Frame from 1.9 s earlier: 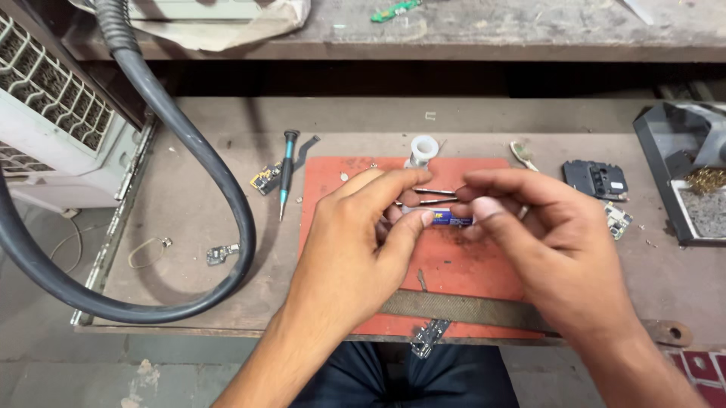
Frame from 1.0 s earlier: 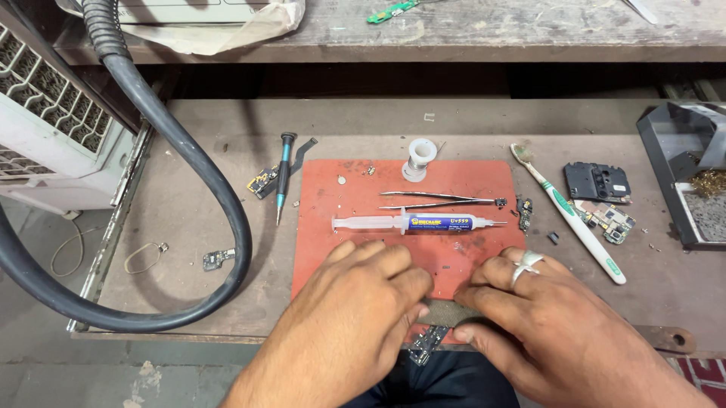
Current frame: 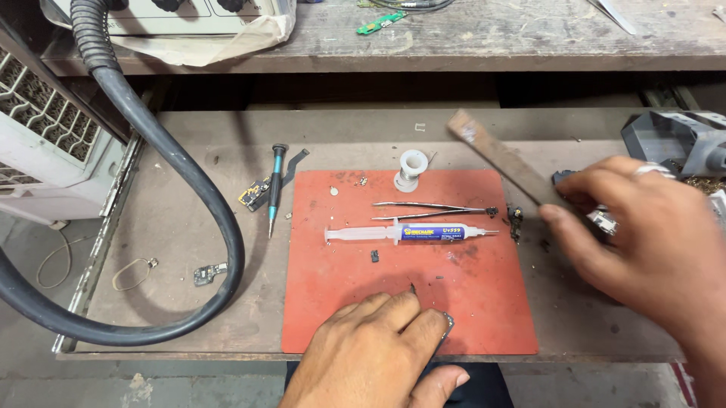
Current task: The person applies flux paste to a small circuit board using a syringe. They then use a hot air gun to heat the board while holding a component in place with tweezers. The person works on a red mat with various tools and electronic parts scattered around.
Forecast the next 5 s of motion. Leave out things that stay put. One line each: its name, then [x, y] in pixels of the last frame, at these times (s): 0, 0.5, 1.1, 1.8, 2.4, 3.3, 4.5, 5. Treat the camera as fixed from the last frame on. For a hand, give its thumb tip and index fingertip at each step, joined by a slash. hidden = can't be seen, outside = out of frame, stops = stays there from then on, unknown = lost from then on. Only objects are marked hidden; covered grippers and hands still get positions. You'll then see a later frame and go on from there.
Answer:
rusty flat metal file: [558, 204] [523, 199] [531, 204] [481, 171] stops
flux paste syringe with blue label: [410, 233] [410, 233] [410, 233] [410, 233] [410, 233] [408, 231] [433, 200] [433, 200]
long circuit board with gold pad: [446, 326] [434, 341] [427, 345] [421, 353] [424, 305] [423, 280] [413, 265] [405, 269]
left hand: [450, 383]/[428, 331] [441, 375]/[424, 327] [422, 389]/[405, 328] [399, 377]/[385, 341] [396, 332]/[394, 289] [391, 284]/[397, 262] [390, 277]/[396, 256] [390, 278]/[394, 258]
right hand: [548, 212]/[566, 191] [513, 202]/[532, 190] [514, 200]/[541, 175] [449, 381]/[437, 350] [460, 332]/[452, 303] [457, 252]/[459, 223] [449, 265]/[431, 255] [450, 264]/[430, 260]

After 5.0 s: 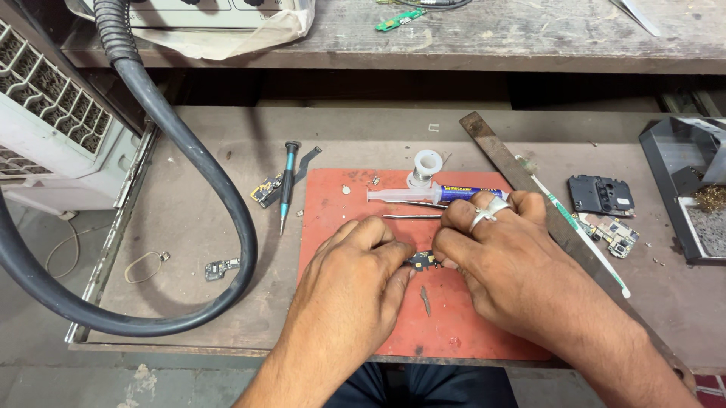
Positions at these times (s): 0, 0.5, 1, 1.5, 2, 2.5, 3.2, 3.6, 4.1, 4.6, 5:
tiny metal connector: hidden hidden hidden hidden hidden hidden hidden [458, 262] [461, 261] [458, 271] [463, 278]
left hand: [405, 271]/[409, 251] [420, 254]/[435, 233] [432, 231]/[441, 222] [394, 250]/[409, 231] [377, 245]/[392, 216] [398, 255]/[413, 227] [403, 257]/[416, 226] [443, 266]/[445, 257] [431, 274]/[431, 269] [445, 278]/[439, 271] [449, 289]/[446, 276]
right hand: [465, 258]/[445, 254] [495, 237]/[495, 233] [520, 224]/[511, 216] [472, 231]/[470, 225] [470, 228]/[473, 225] [499, 230]/[488, 227] [485, 238]/[480, 234] [468, 267]/[477, 259] [478, 268]/[478, 259] [470, 281]/[474, 268] [478, 285]/[481, 269]

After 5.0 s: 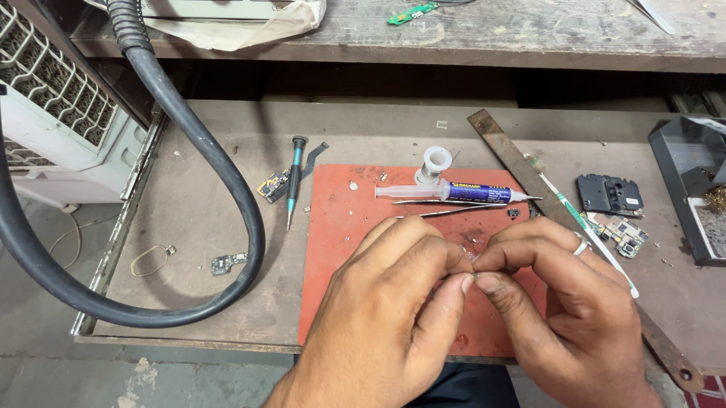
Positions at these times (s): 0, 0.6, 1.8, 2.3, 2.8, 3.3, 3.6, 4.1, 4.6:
left hand: [460, 283]/[456, 271] [465, 291]/[462, 265] [461, 294]/[461, 272] [456, 294]/[458, 282] [455, 291]/[453, 279] [417, 245]/[417, 236] [415, 263]/[413, 235] [418, 276]/[418, 272] [387, 255]/[408, 231]
right hand: [487, 281]/[491, 265] [486, 279]/[491, 267] [485, 296]/[492, 279] [548, 257]/[534, 269] [473, 294]/[479, 266] [481, 256]/[485, 246] [480, 244]/[479, 238] [487, 246]/[489, 239] [497, 254]/[498, 249]

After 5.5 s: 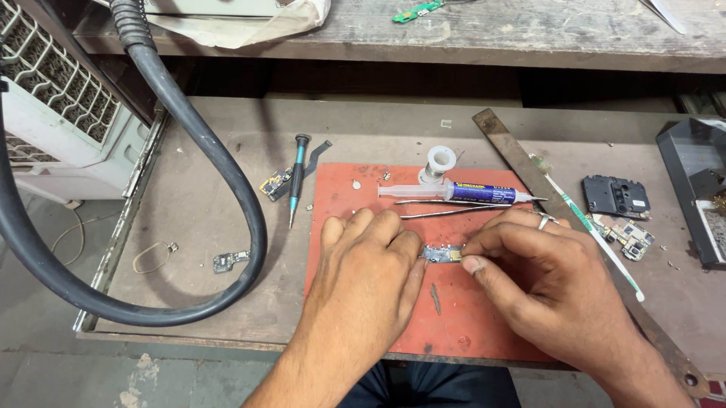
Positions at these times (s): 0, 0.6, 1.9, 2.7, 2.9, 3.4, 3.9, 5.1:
long circuit board with gold pad: [441, 254] [449, 248] [425, 250] [410, 244] stops
tiny metal connector: hidden [450, 260] hidden [409, 256] [407, 256] [406, 254] [406, 254] [402, 249]
left hand: [418, 264]/[414, 252] [440, 263]/[441, 267] [392, 264]/[395, 241] [392, 262]/[403, 248] [392, 262]/[402, 254] [391, 261]/[401, 252] [392, 259]/[400, 248] [393, 261]/[403, 238]
right hand: [477, 264]/[475, 257] [466, 268]/[464, 258] [453, 263]/[458, 193] [427, 264]/[430, 190] [426, 266]/[428, 191] [430, 267]/[421, 184] [433, 272]/[417, 194] [448, 263]/[460, 191]

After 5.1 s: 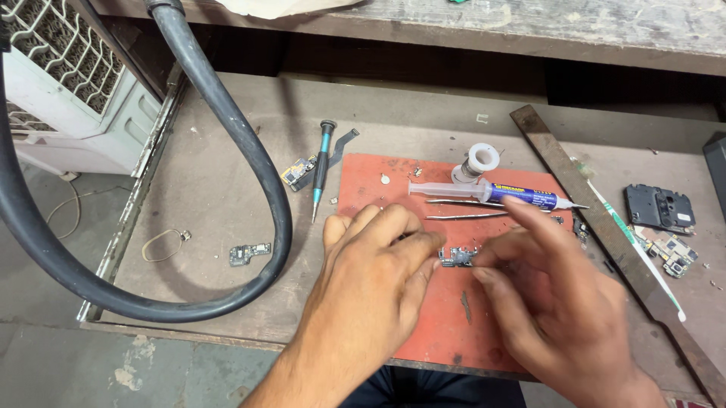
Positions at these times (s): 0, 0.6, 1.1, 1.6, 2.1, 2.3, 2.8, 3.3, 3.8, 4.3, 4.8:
long circuit board with gold pad: [462, 257] [462, 257] [462, 257] [462, 257] [462, 257] [462, 257] [462, 257] [462, 257] [462, 257] [501, 263] [499, 270]
tiny metal connector: [440, 255] [478, 286] [478, 289] hidden hidden hidden hidden hidden hidden hidden hidden
left hand: [431, 267]/[442, 244] [465, 291]/[471, 289] [462, 290]/[465, 287] [437, 270]/[438, 261] [437, 267]/[437, 264] [423, 244]/[424, 243] [387, 211]/[389, 198] [418, 209]/[427, 188] [495, 241]/[493, 233] [454, 261]/[456, 250] [458, 270]/[465, 256]
right hand: [486, 272]/[511, 197] [491, 294]/[588, 249] [491, 296]/[626, 212] [491, 284]/[581, 184] [459, 266]/[489, 180] [472, 250]/[518, 155] [525, 249]/[570, 165] [546, 243]/[544, 228] [566, 258]/[590, 177] [519, 269]/[510, 245] [513, 273]/[513, 260]

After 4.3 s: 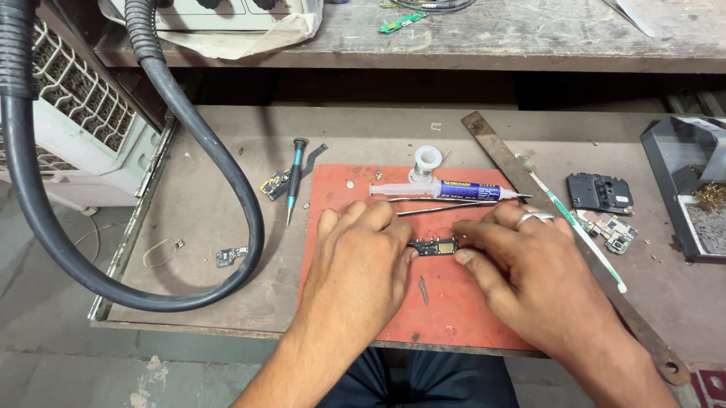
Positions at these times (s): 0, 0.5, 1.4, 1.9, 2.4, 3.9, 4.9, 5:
long circuit board with gold pad: [433, 247] [432, 253] [320, 168] [323, 161] [311, 184] stops
small grey circuit board: [231, 255] [231, 255] [231, 255] [231, 255] hidden [321, 186] [441, 236] [441, 240]
left hand: [406, 252]/[407, 242] [405, 259]/[411, 246] [304, 188]/[304, 185] [304, 191]/[312, 183] [287, 186]/[285, 176] [307, 184]/[314, 166] [408, 237]/[426, 219] [407, 240]/[425, 223]
right hand: [465, 256]/[459, 236] [459, 259]/[461, 249] [446, 266]/[449, 251] [442, 262]/[446, 248] [338, 193]/[337, 189] [339, 184]/[324, 158] [476, 232]/[464, 206] [477, 232]/[463, 209]

